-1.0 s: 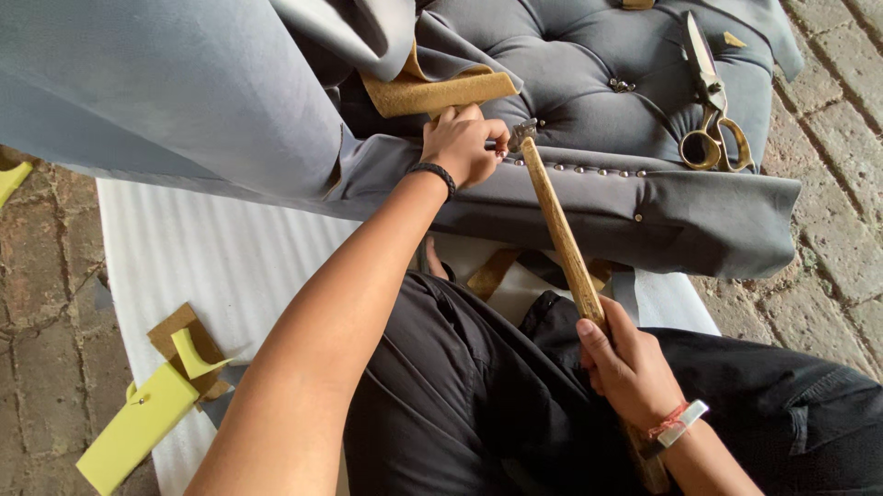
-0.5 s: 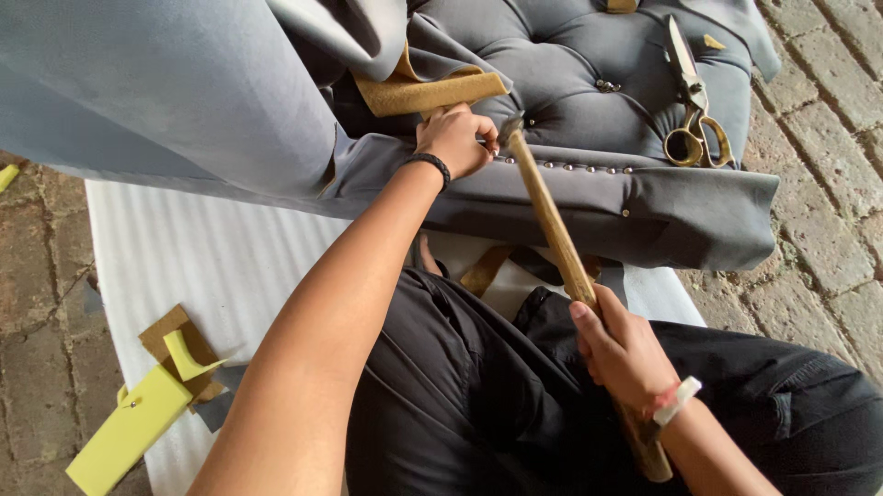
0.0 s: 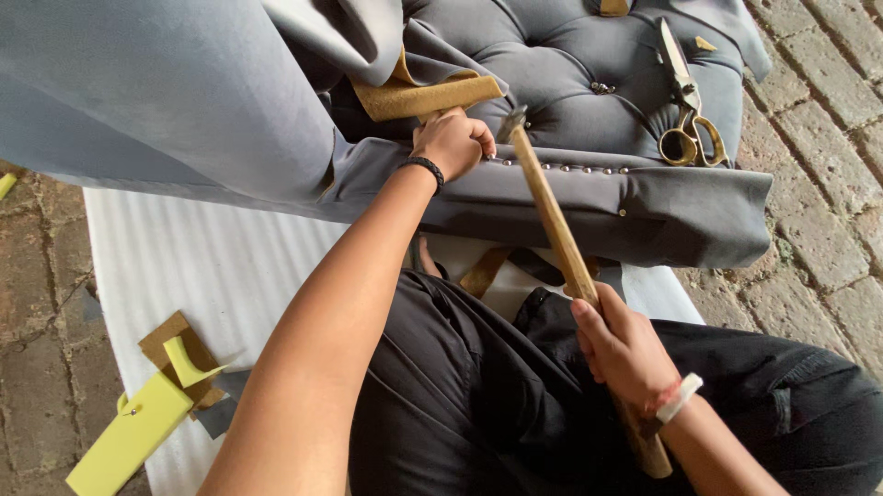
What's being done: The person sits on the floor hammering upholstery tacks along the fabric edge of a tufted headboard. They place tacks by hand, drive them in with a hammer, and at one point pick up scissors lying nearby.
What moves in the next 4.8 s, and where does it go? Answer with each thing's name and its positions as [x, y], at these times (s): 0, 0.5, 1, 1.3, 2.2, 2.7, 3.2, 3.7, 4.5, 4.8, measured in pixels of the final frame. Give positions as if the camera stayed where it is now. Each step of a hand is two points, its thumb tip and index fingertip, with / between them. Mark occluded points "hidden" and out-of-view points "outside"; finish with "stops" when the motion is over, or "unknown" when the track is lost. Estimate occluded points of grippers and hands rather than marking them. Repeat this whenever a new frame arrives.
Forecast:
wooden-handled hammer: [573, 265] [572, 262] [576, 272] [577, 269] [599, 210] [608, 173] [609, 165] [603, 167] [553, 269] [557, 264]
silver upholstery tack: hidden hidden hidden hidden hidden hidden hidden [562, 224] [469, 158] [472, 158]
left hand: [480, 150]/[490, 154] [473, 145]/[488, 155] [451, 130]/[478, 111] [448, 130]/[476, 108] [466, 130]/[473, 115] [512, 126]/[507, 126] [568, 225]/[567, 218] [547, 223]/[557, 215] [466, 163]/[467, 158] [468, 162]/[472, 156]
right hand: [574, 303]/[578, 320] [573, 302]/[571, 308] [579, 299]/[574, 306] [583, 300]/[578, 304] [589, 269]/[580, 265] [584, 225]/[578, 229] [575, 224]/[574, 230] [572, 219]/[569, 229] [564, 307]/[553, 293] [561, 302]/[549, 299]

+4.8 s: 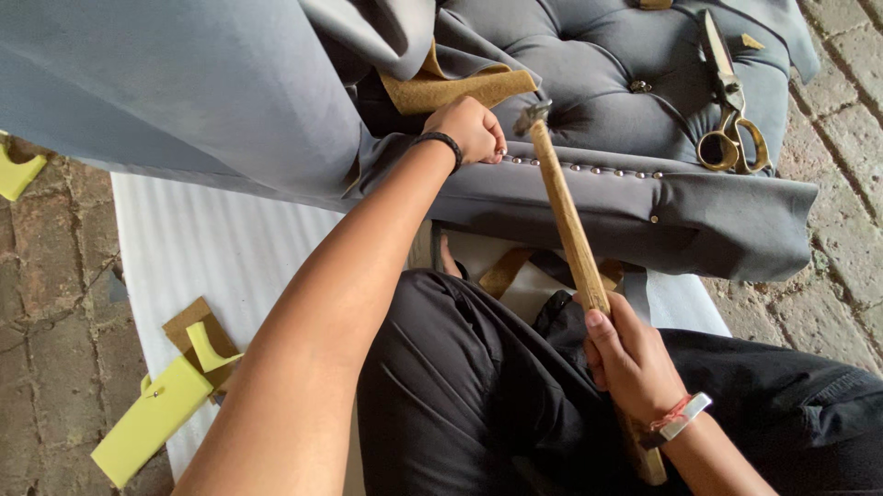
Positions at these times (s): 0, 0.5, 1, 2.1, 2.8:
wooden-handled hammer: [584, 269] [590, 259] [620, 234] [584, 273] [712, 175]
left hand: [494, 158]/[498, 152] [495, 153]/[503, 150] [480, 146]/[495, 125] [473, 139]/[483, 119] [603, 88]/[600, 91]
right hand: [586, 308]/[573, 304] [593, 300]/[577, 302] [605, 303]/[588, 298] [586, 295]/[585, 311] [675, 205]/[669, 222]

